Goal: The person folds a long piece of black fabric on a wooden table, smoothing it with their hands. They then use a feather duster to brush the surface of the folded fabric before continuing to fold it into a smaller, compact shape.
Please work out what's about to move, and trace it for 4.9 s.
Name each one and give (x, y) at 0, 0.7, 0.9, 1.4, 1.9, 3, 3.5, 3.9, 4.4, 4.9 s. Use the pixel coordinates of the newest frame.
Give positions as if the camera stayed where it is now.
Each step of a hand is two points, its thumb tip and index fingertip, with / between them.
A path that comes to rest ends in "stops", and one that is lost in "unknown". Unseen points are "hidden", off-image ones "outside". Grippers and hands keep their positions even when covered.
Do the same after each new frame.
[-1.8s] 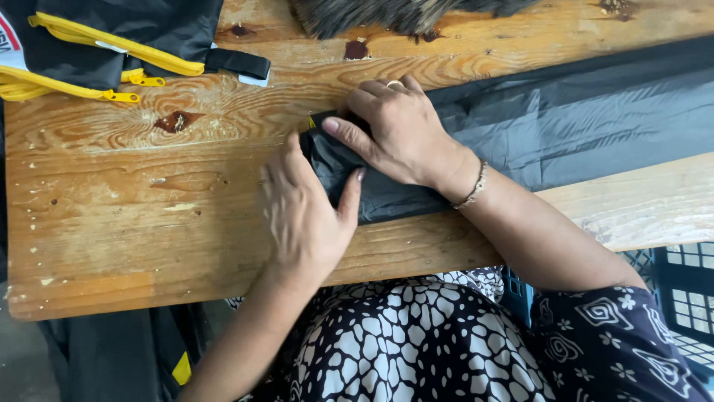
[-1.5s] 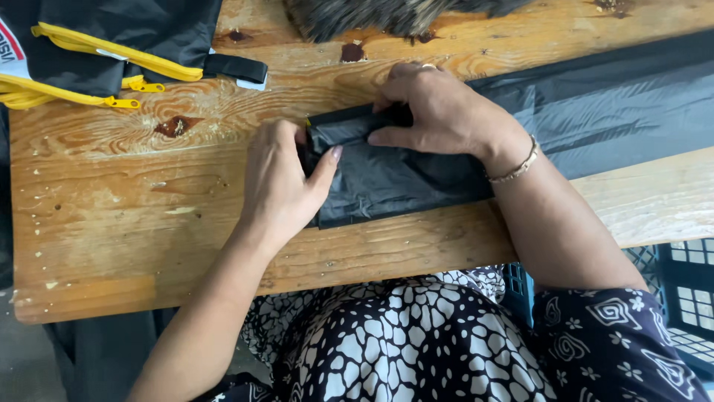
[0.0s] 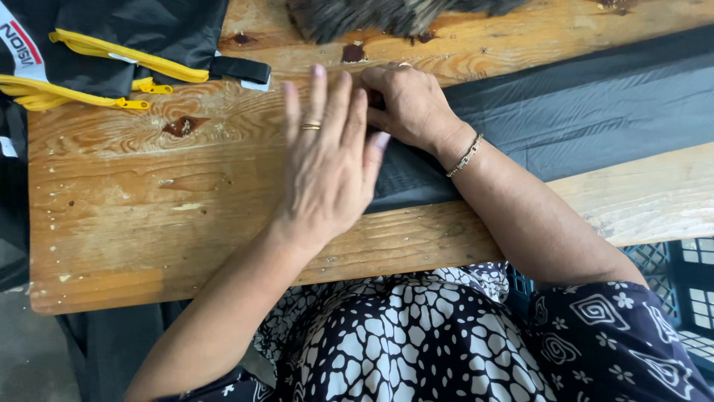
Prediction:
long folded black fabric: (541, 117) (558, 113) (564, 112) (556, 119) (553, 120) (557, 115) (566, 118) (546, 141) (498, 141) (428, 148)
left hand: (389, 136)/(361, 89) (389, 175)/(377, 105) (375, 164)/(364, 106) (375, 164)/(364, 107) (372, 166)/(361, 109) (369, 164)/(358, 108) (368, 160)/(357, 97) (412, 153)/(403, 98) (355, 141)/(352, 113) (403, 119)/(383, 103)
right hand: (361, 111)/(373, 99) (346, 180)/(348, 107) (395, 152)/(408, 85) (502, 96)/(533, 43) (378, 152)/(385, 86) (468, 106)/(488, 49) (462, 125)/(467, 75) (418, 152)/(432, 95) (379, 183)/(400, 114) (438, 130)/(470, 74)

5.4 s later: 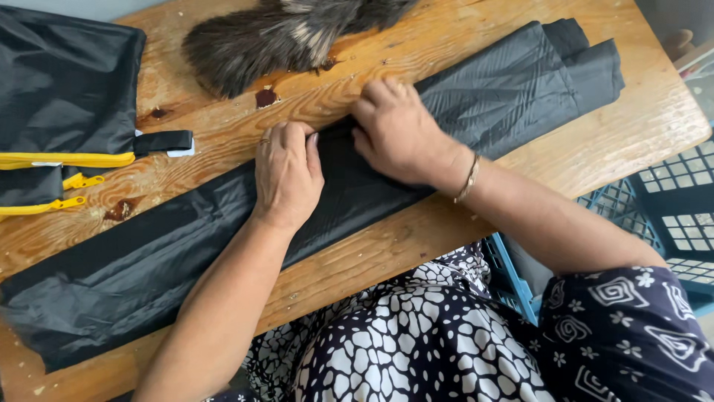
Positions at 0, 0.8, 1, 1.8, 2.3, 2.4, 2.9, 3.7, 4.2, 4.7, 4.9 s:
long folded black fabric: (329, 184) (327, 184) (329, 181) (287, 207) (275, 211) (273, 210) (271, 213) (269, 214) (268, 215) (274, 213) (292, 210)
left hand: (313, 137)/(310, 137) (309, 136)/(307, 138) (306, 137)/(307, 135) (263, 164)/(261, 160) (327, 125)/(308, 128) (325, 128)/(307, 127) (327, 126)/(310, 128) (325, 127)/(310, 127) (325, 129)/(310, 129) (323, 131)/(313, 130) (332, 138)/(322, 134)
right hand: (355, 134)/(362, 116) (350, 150)/(352, 91) (412, 97)/(426, 45) (388, 125)/(395, 69) (381, 128)/(399, 68) (361, 141)/(372, 70) (414, 94)/(430, 43) (422, 85)/(437, 34) (345, 157)/(343, 97) (385, 126)/(351, 70) (387, 134)/(369, 115)

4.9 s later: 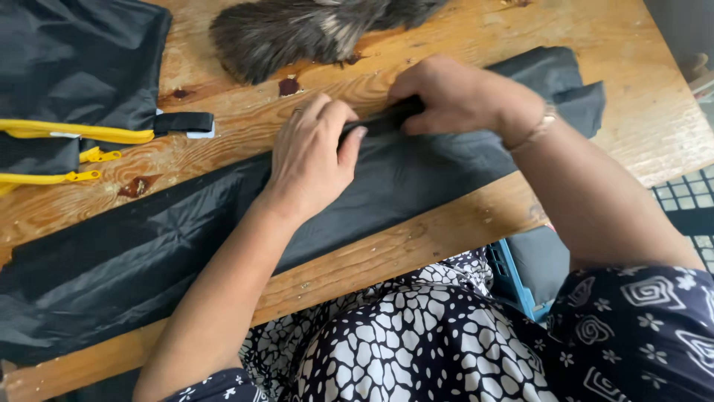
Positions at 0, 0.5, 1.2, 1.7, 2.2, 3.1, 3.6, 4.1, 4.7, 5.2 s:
long folded black fabric: (312, 199) (357, 156) (380, 162) (393, 155) (382, 162) (383, 161) (380, 161) (440, 143) (463, 136) (444, 134)
left hand: (359, 130)/(351, 125) (328, 174)/(338, 179) (268, 170)/(251, 149) (281, 164)/(256, 131) (300, 166)/(279, 118) (308, 181)/(289, 130) (303, 175)/(291, 132) (328, 174)/(319, 128) (331, 172)/(316, 126) (258, 161)/(242, 116)
right hand: (411, 131)/(394, 110) (499, 125)/(484, 123) (433, 171)/(419, 131) (338, 185)/(345, 120) (338, 178)/(346, 102) (268, 227)/(268, 153) (411, 105)/(434, 52) (359, 166)/(362, 105) (325, 187)/(332, 120) (343, 157)/(364, 76)

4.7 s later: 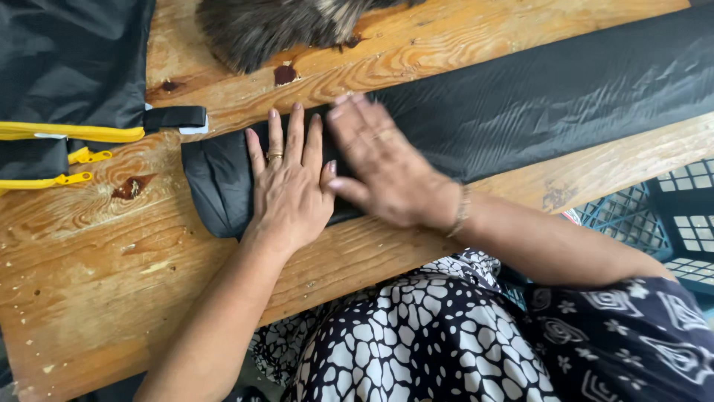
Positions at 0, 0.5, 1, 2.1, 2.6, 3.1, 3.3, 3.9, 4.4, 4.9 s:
long folded black fabric: (474, 123) (454, 122) (458, 126) (461, 127) (442, 116) (443, 121) (438, 126) (364, 177) (347, 192) (309, 210)
left hand: (333, 167)/(315, 117) (254, 160)/(234, 111) (313, 168)/(309, 120) (327, 183)/(319, 131) (311, 185)/(293, 136) (298, 199)/(283, 146) (308, 189)/(281, 139) (352, 184)/(318, 135) (387, 162)/(352, 114) (369, 172)/(327, 139)
right hand: (328, 183)/(332, 111) (346, 151)/(365, 61) (367, 153)/(365, 86) (422, 107)/(456, 41) (422, 109)/(437, 47) (365, 147)/(370, 80) (416, 107)/(444, 45) (394, 147)/(397, 87) (377, 172)/(361, 116) (409, 136)/(430, 71)

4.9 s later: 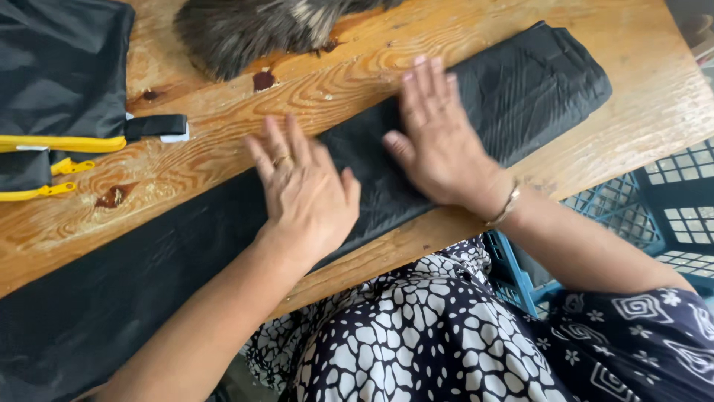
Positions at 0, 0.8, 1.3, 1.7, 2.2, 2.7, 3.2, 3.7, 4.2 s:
long folded black fabric: (290, 212) (268, 227) (236, 257) (226, 253) (223, 257) (223, 257) (225, 249) (216, 260) (269, 210)
left hand: (349, 174)/(308, 142) (368, 169)/(349, 110) (320, 192)/(297, 144) (343, 181)/(323, 128) (360, 166)/(350, 113) (331, 149)/(303, 97) (301, 149)/(284, 90) (337, 147)/(327, 109) (330, 165)/(287, 120)
right hand: (388, 137)/(405, 73) (382, 145)/(398, 74) (404, 130)/(426, 68) (356, 182)/(353, 122) (339, 207)/(339, 136) (352, 187)/(370, 107) (333, 201)/(330, 130) (369, 154)/(377, 88) (369, 92)/(363, 40)

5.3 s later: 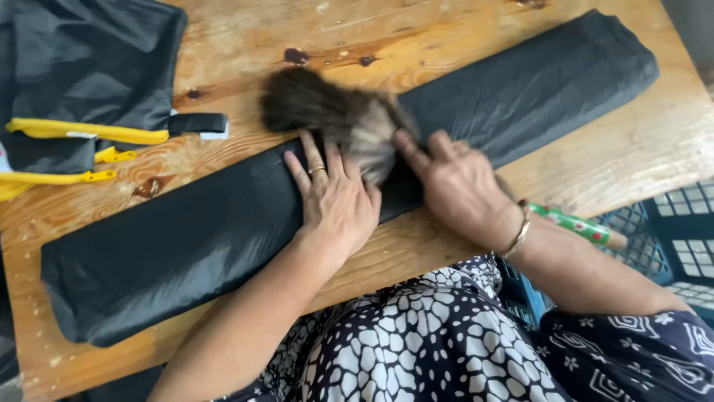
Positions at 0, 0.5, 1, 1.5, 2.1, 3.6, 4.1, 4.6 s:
long folded black fabric: (351, 179) (354, 179) (347, 182) (353, 179) (360, 176) (431, 153) (429, 157) (370, 184)
feather duster with green handle: (396, 140) (379, 174) (445, 130) (546, 80) (522, 95) (450, 147) (545, 106) (431, 170)
left hand: (370, 189)/(344, 147) (392, 162)/(316, 129) (379, 181)/(331, 136) (376, 189)/(333, 145) (337, 195)/(282, 153) (366, 216)/(279, 157) (357, 219)/(310, 169) (357, 223)/(311, 178)
right hand: (433, 172)/(401, 138) (417, 203)/(388, 171) (482, 168)/(462, 121) (563, 116)/(561, 70) (543, 127)/(531, 86) (470, 175)/(460, 143) (567, 137)/(544, 107) (461, 199)/(440, 165)

